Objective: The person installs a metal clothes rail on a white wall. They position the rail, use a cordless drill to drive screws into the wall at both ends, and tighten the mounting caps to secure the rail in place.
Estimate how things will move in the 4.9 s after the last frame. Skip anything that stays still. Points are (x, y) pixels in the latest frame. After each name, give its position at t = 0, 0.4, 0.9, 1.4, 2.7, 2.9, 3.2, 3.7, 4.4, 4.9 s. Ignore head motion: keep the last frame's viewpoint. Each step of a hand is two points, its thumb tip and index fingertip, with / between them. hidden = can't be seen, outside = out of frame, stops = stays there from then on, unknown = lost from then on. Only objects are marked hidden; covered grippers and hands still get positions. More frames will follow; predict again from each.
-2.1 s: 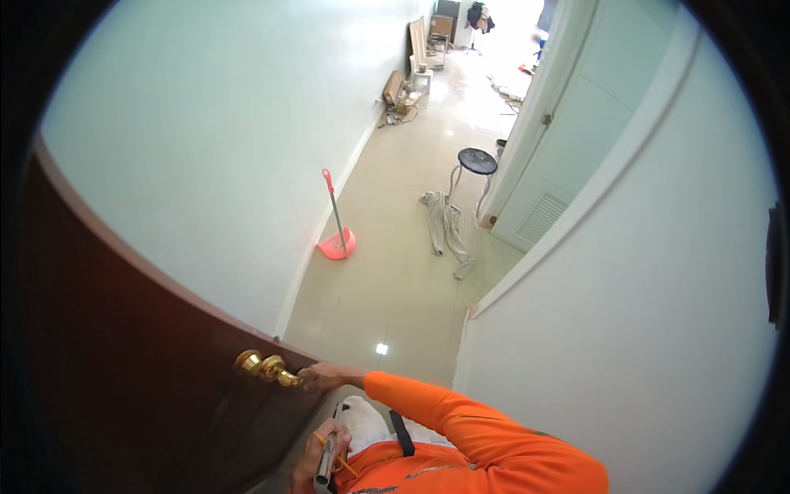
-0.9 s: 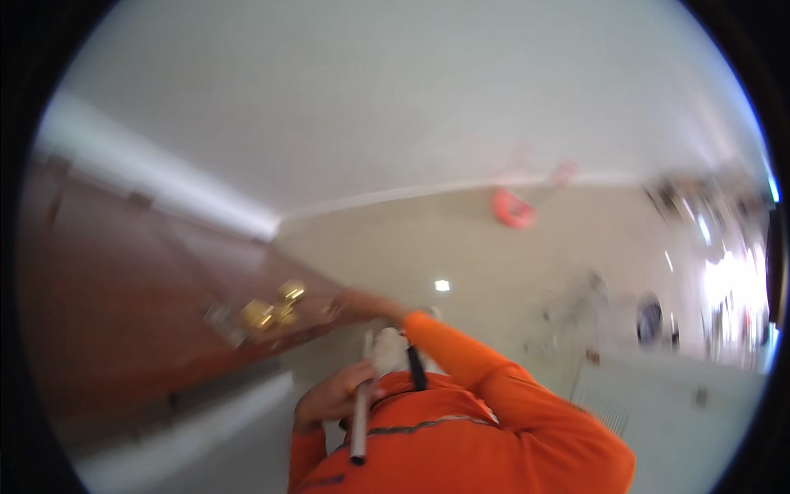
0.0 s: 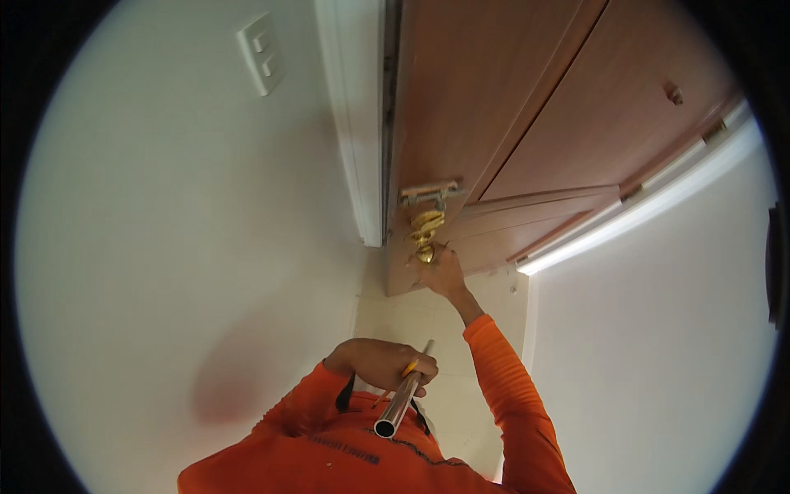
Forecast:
brown wooden door: (531, 136) (524, 170) (527, 202) (527, 202) hidden hidden hidden hidden hidden hidden
chrome clothes rail: (406, 393) (425, 467) (434, 471) (542, 445) outside outside outside outside outside outside
yellow tape measure: hidden hidden hidden (532, 459) outside outside outside outside outside outside
yellow pencil: (397, 380) (416, 453) (426, 461) (532, 463) outside outside outside outside outside outside
left hand: (425, 398)/(413, 385) (437, 460)/(429, 456) (451, 464)/(440, 463) (548, 451)/(541, 450) outside outside outside outside outside outside
right hand: (412, 258)/(425, 253) (403, 242)/(410, 248) (427, 324)/(430, 312) (567, 491)/(564, 493) outside outside outside outside outside unknown

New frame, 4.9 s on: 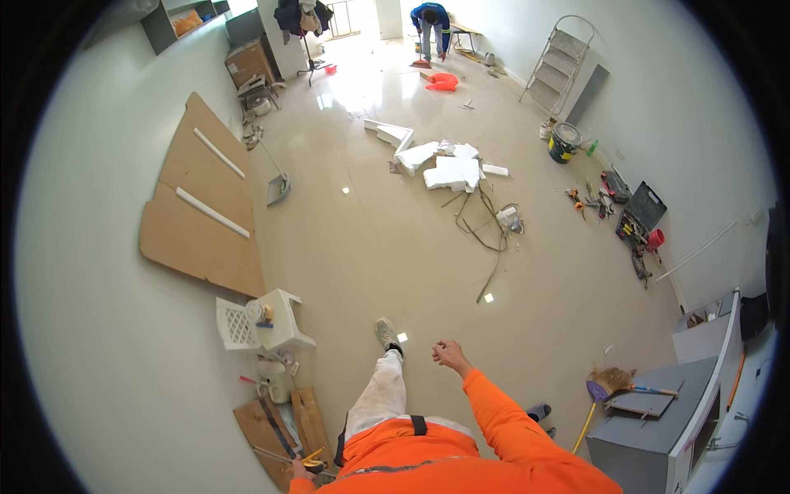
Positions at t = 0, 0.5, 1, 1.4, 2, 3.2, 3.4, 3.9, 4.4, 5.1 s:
chrome clothes rail: (281, 459) (269, 323) (266, 253) (301, 220) (283, 130) (305, 63) (319, 46) (337, 14) (341, 9) (331, 12)
yellow tape measure: (314, 466) (289, 325) (288, 247) (316, 219) (287, 129) (306, 61) (319, 44) (339, 11) (341, 5) (334, 9)
yellow pencil: (311, 457) (291, 309) (284, 231) (286, 168) (290, 120) (310, 56) (322, 40) (341, 10) (341, 5) (332, 7)
left hand: (291, 449)/(302, 451) (273, 312)/(282, 316) (269, 243)/(277, 248) (308, 214)/(307, 228) (288, 128)/(288, 133) (308, 62)/(307, 65) (322, 45)/(320, 47) (343, 13)/(343, 14) (340, 5)/(342, 6) (327, 12)/(331, 12)
right hand: (435, 348)/(435, 350) (445, 283)/(447, 290) (419, 187)/(421, 193) (385, 139)/(387, 144) (371, 109)/(373, 113) (376, 65)/(377, 67) (375, 63)/(376, 66) (354, 20)/(356, 21) (347, 10)/(349, 13) (333, 11)/(337, 13)

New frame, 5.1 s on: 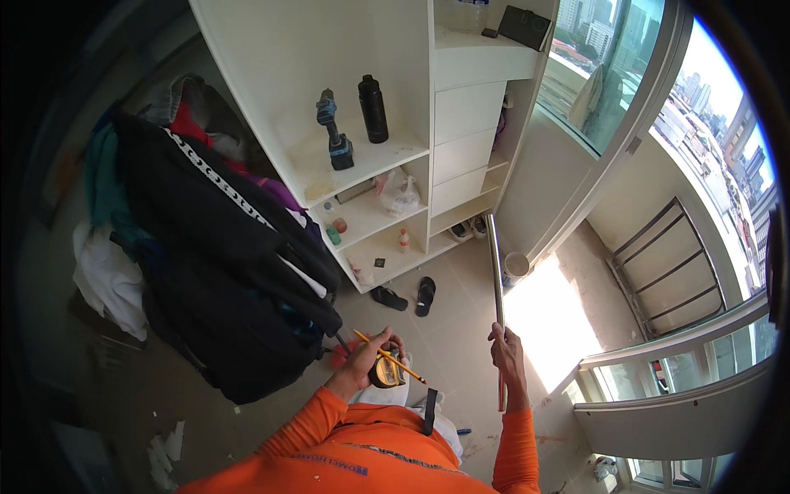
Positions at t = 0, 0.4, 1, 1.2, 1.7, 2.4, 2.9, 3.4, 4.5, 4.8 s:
chrome clothes rail: (499, 309) (497, 240) (493, 197) (473, 191) (436, 137) (391, 90) (366, 99) (364, 137) (368, 130) (368, 130)
yellow tape measure: (386, 370) (404, 320) (380, 227) (359, 204) (319, 204) (319, 186) (319, 172) stops
yellow pencil: (390, 357) (405, 298) (378, 200) (356, 174) (324, 177) (333, 180) stops
left hand: (386, 328)/(398, 345) (395, 285)/(406, 295) (365, 202)/(376, 211) (340, 183)/(351, 191) (317, 183)/(316, 193) (322, 170)/(317, 172) (334, 182)/(332, 182) (366, 196)/(364, 205) (387, 219)/(387, 222) (406, 225)/(405, 227)
right hand: (496, 323)/(491, 342) (494, 253)/(492, 270) (491, 231)/(504, 244) (475, 226)/(492, 231) (445, 174)/(464, 174) (410, 122)/(409, 134) (388, 135)/(389, 138) (382, 163)/(384, 160) (473, 251)/(477, 255) (479, 258)/(481, 260)

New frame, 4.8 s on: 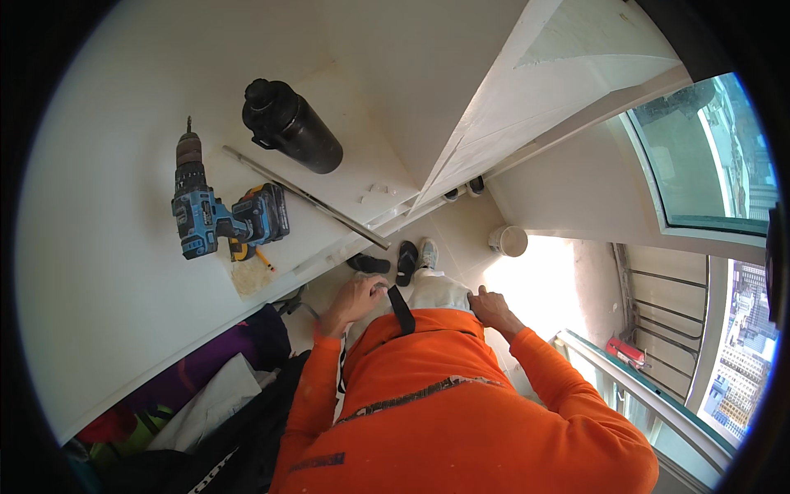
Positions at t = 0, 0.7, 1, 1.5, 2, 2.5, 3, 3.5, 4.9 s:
chrome clothes rail: (307, 198) (307, 198) (307, 198) (307, 198) (307, 198) (307, 198) (307, 198) (307, 198) (310, 245)
round metal rail flange: hidden hidden hidden hidden hidden (430, 267) (389, 273) (339, 270) (128, 353)
left hand: (382, 291)/(381, 284) (662, 260)/(671, 158) unknown
right hand: (473, 306)/(476, 304) (464, 290)/(466, 292) (457, 291)/(457, 290) (460, 290)/(462, 288) (469, 296)/(464, 293) (452, 287)/(452, 269) (399, 289)/(390, 256) (389, 224)/(383, 216) (403, 286)/(414, 268)

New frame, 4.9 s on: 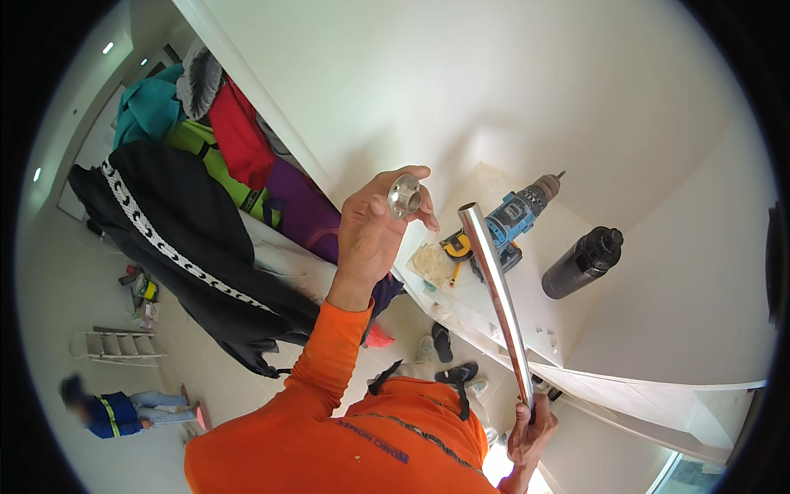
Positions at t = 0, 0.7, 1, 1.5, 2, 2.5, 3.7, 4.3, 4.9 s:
chrome clothes rail: (505, 315) (468, 311) (463, 296) (457, 327) (664, 251) hidden hidden hidden (477, 207)
round metal rail flange: (405, 195) (398, 218) (393, 208) (291, 195) (277, 266) (324, 325) hidden (338, 270) (229, 100)
left hand: (371, 204)/(425, 175) (369, 239)/(422, 202) (385, 240)/(424, 197) (258, 223)/(304, 163) (245, 301)/(284, 234) (308, 337)/(331, 303) (397, 344)/(409, 316) (314, 291)/(347, 241) (171, 139)/(259, 57)
right hand: (520, 401)/(524, 399) (520, 394)/(535, 387) (515, 389)/(529, 382) (506, 392)/(515, 392) (502, 322)/(483, 318) unknown

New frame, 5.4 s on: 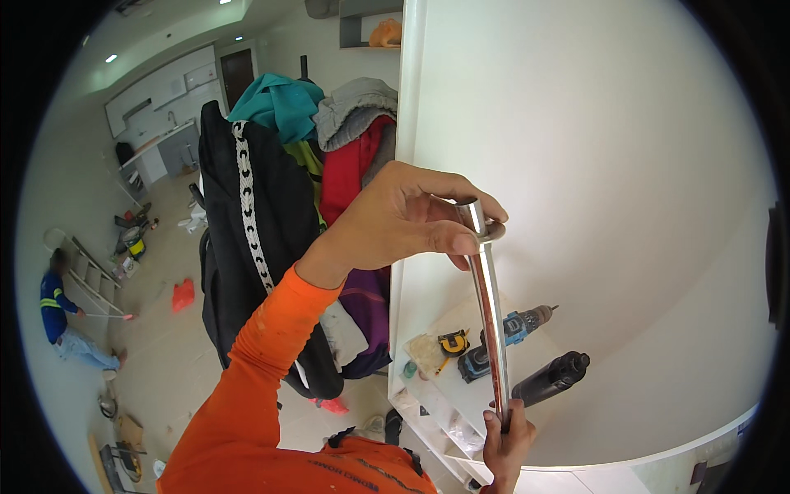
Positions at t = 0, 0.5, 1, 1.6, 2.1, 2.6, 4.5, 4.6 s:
chrome clothes rail: (492, 321) (552, 354) (614, 356) (696, 48) hidden hidden hidden hidden
round metal rail flange: (481, 227) (560, 338) (626, 351) hidden hidden hidden hidden hidden
left hand: (478, 245)/(500, 209) (564, 359)/(572, 336) (574, 402)/(586, 277) (520, 233)/(520, 189) (421, 141)/(373, 93) (417, 152)/(379, 105) (417, 155)/(377, 112) (418, 155)/(378, 112)
right hand: (486, 412)/(498, 406) (501, 394)/(552, 369) (604, 322)/(629, 311) unknown

